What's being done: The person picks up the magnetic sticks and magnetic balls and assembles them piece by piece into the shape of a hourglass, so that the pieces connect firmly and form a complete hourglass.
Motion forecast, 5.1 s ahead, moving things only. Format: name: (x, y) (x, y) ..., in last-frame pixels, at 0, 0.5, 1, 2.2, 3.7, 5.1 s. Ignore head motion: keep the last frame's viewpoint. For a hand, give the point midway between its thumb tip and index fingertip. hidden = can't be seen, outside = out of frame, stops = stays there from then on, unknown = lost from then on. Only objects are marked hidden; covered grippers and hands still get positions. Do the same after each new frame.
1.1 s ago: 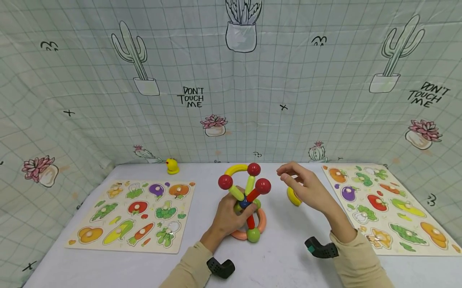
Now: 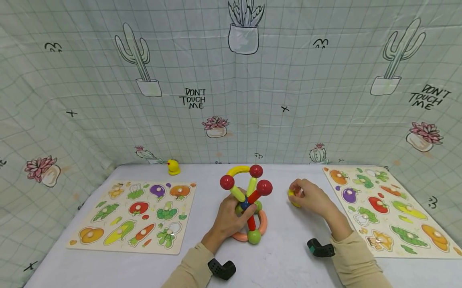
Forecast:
yellow curved magnetic stick: (293, 198) (288, 197) (285, 193) (279, 182) (271, 180) (270, 179)
right hand: (290, 193) (286, 197) (287, 193) (281, 180) (273, 176) (273, 174)

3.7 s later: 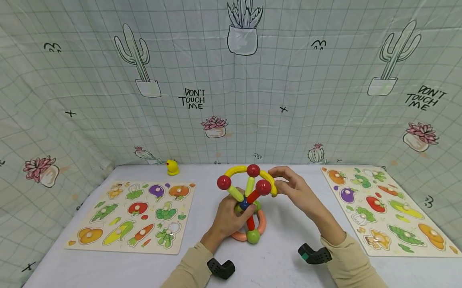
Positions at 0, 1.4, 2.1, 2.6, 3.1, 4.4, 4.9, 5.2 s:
yellow curved magnetic stick: (270, 180) (269, 178) (266, 177) (265, 175) (265, 170) stops
left hand: (253, 203) (254, 198) (253, 198) (251, 191) stops
right hand: (272, 176) (271, 174) (270, 176) (270, 180) (274, 173) (269, 176) (276, 172) (284, 178)

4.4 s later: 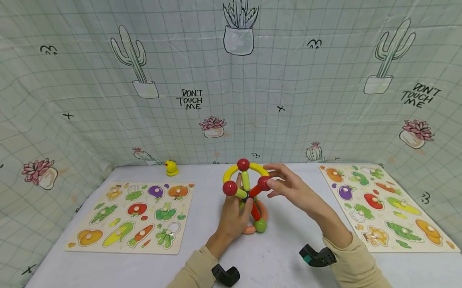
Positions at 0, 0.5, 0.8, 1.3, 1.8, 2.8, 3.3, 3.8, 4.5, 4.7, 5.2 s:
peach curved magnetic stick: hidden (295, 197) (295, 197) (295, 197) (293, 193) (292, 189) (290, 178) (280, 166) (263, 177) (258, 181) (249, 192)
right hand: (267, 174) (274, 171) (282, 177) (290, 182) (290, 192) (292, 190) (290, 177) (282, 167) (268, 180) (264, 183) (255, 194)

